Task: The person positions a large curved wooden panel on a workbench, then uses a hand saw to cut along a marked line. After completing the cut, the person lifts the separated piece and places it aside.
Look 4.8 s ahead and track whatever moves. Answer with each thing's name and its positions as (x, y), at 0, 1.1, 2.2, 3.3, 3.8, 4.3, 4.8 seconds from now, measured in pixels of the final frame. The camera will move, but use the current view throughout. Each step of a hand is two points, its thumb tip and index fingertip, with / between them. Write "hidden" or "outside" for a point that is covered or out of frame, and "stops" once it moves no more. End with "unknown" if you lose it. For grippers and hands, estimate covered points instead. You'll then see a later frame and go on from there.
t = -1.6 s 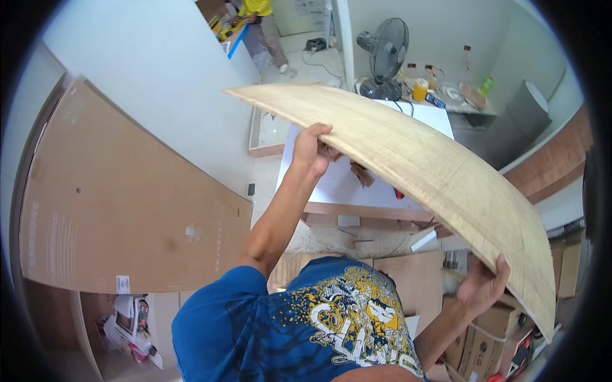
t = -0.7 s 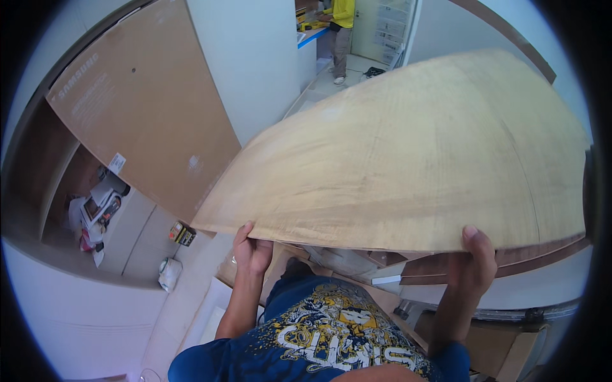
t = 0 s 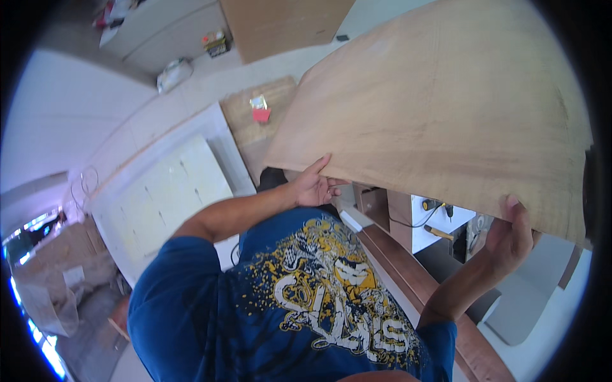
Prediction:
large plywood panel: (430, 115) (414, 152) (424, 105) (431, 167) (393, 145) (387, 147) (369, 147)
small wooden hand plane: (439, 158) (439, 158) (439, 158) (414, 141) (449, 201) stops
red utility knife: (422, 184) (422, 184) (422, 184) (422, 184) (422, 184) (422, 184) (445, 181)
left hand: (326, 155)/(348, 170) (340, 208)/(356, 224) (475, 81)/(508, 73) (489, 141)/(499, 100) (456, 93)/(468, 49) (452, 94)/(469, 58) (429, 59)/(442, 21)
right hand: (519, 207)/(535, 180) (425, 211)/(436, 187) (398, 133)/(397, 101) (402, 142)/(407, 146) (447, 201)/(444, 208) (445, 192)/(446, 194) (425, 180)/(432, 183)

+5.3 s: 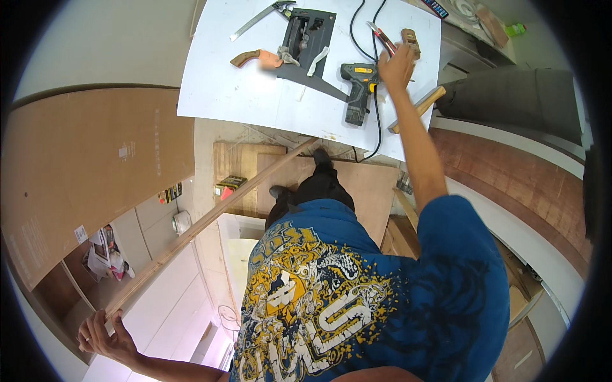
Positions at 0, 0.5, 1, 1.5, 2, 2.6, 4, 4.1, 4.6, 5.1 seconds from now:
large plywood panel: (206, 222) (202, 217) (183, 225) (194, 216) (179, 229) (183, 231) (206, 219) (204, 218) (196, 233) (182, 248)
hand saw with orange handle: (292, 72) (292, 72) (292, 72) (292, 72) (295, 73) (286, 84) (380, 57) stops
red utility knife: (383, 40) (390, 51) stops
black and yellow corded drill: (361, 82) (368, 70) (370, 21) (364, 25) stops
long wooden block: (421, 107) (421, 107) (421, 107) (421, 107) (421, 107) (421, 107) (414, 91) (415, 84) (410, 83) (410, 83)
left hand: (114, 308)/(101, 312) (110, 301)/(97, 305) (108, 297)/(94, 302) (109, 300)/(95, 304) (109, 299)/(96, 304) (110, 304)/(100, 311) (105, 301)/(96, 306) (104, 301)/(96, 306) (115, 310)/(106, 315) (118, 313)/(108, 320)
right hand: (381, 56)/(395, 47) (354, 89)/(378, 67) (358, 27)/(373, 17) (306, 69)/(312, 56) (298, 82)/(310, 69) (285, 91)/(291, 81) (413, 88)/(425, 88) (411, 80)/(420, 78) (378, 63)/(396, 60) (368, 65)/(389, 69)

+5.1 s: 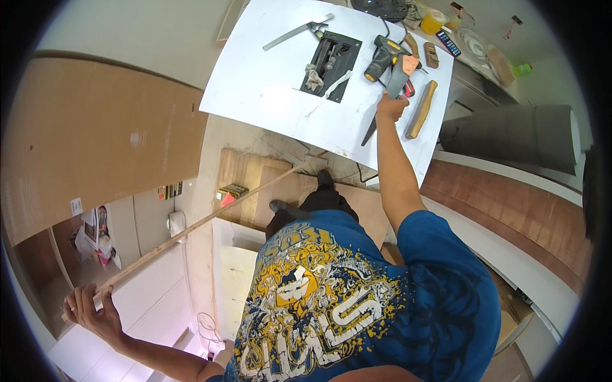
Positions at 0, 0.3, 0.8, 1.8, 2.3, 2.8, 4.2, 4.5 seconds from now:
large plywood panel: (186, 232) (189, 227) (191, 224) (170, 239) (150, 249) (136, 258) (248, 79) (297, 60)
hand saw with orange handle: (396, 86) (403, 83) (379, 50) (364, 49) (364, 49) (364, 49) hidden hidden
left hand: (106, 284)/(92, 289) (104, 280)/(91, 284) (104, 281)/(91, 285) (110, 280)/(93, 289) (85, 285)/(73, 289) (22, 216)/(18, 207) (140, 19)/(131, 29) outside
right hand: (384, 92)/(402, 98) (398, 92)/(405, 93) (394, 55)/(394, 54) (271, 192)/(265, 170) (273, 198)/(275, 191) (222, 284)/(235, 282) outside/(384, 13) outside/(421, 16)

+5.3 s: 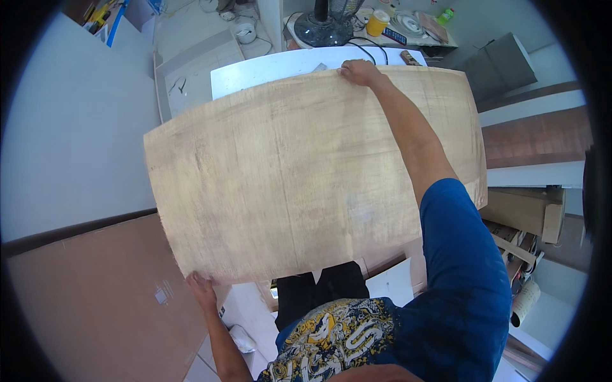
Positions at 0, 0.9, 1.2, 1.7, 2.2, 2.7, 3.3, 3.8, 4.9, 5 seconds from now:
large plywood panel: (320, 172) (350, 186) (370, 187) (404, 190) (401, 143) (423, 120) (397, 147) (401, 192) (333, 184) (333, 183)
hand saw with orange handle: hidden hidden hidden hidden hidden (392, 108) (422, 172) (439, 224) (472, 251) (469, 251)
left hand: (207, 279)/(193, 271) (354, 302)/(373, 279) (349, 295)/(375, 273) (351, 277)/(372, 252) (366, 268)/(394, 230) (373, 257)/(403, 198) (363, 260)/(404, 204) (354, 289)/(380, 261) (354, 259)/(364, 244) (354, 258)/(364, 244)
right hand: (339, 73)/(343, 67) (405, 255)/(394, 252) (401, 253)/(391, 255) (433, 263)/(420, 265) (406, 177)/(405, 174) (383, 126)/(381, 123) (372, 97)/(365, 97) (431, 238)/(425, 236) (470, 263)/(464, 256) (469, 262)/(463, 256)

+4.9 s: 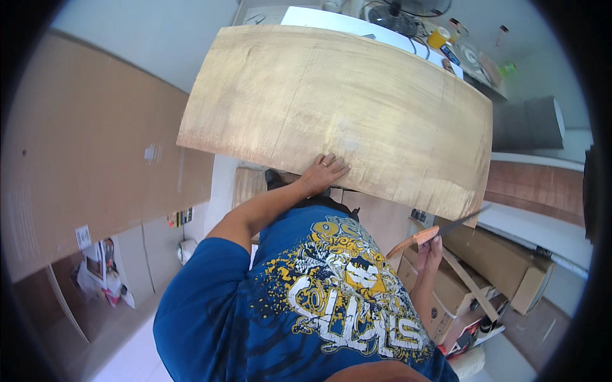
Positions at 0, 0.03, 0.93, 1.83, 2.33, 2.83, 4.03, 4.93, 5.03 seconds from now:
large plywood panel: (344, 110) (344, 109) (368, 126) (365, 108) (329, 103) (298, 93) (308, 101) (298, 95) (297, 95)
hand saw with orange handle: (442, 229) (439, 226) (411, 194) (430, 175) (416, 185) (290, 112) (218, 75) (244, 51) (244, 50)
left hand: (333, 177)/(348, 167) (334, 176)/(349, 166) (321, 181)/(338, 169) (335, 170)/(354, 160) (330, 181)/(335, 158) (270, 146)/(279, 142) (204, 101)/(206, 100) (237, 72)/(234, 71) (237, 71)/(234, 71)
right hand: (437, 237)/(433, 229) (437, 234)/(432, 226) (406, 203)/(401, 203) (428, 183)/(424, 183) (410, 197)/(406, 196) (302, 119)/(298, 121) (278, 31)/(281, 24) (279, 34)/(272, 27) (279, 34)/(273, 28)

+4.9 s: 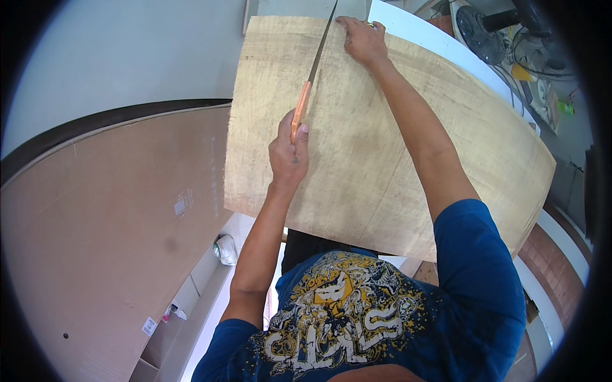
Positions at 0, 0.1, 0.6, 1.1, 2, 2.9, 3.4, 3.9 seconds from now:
hand saw with orange handle: (311, 78) (312, 79) (318, 79) (314, 77) (313, 75) (321, 71) (322, 58) (319, 73)
left hand: (305, 126)/(295, 114) (305, 126)/(295, 114) (311, 128)/(301, 113) (305, 125)/(293, 105) (305, 125)/(297, 100) (312, 123)/(306, 97) (312, 107)/(306, 84) (307, 122)/(301, 95)

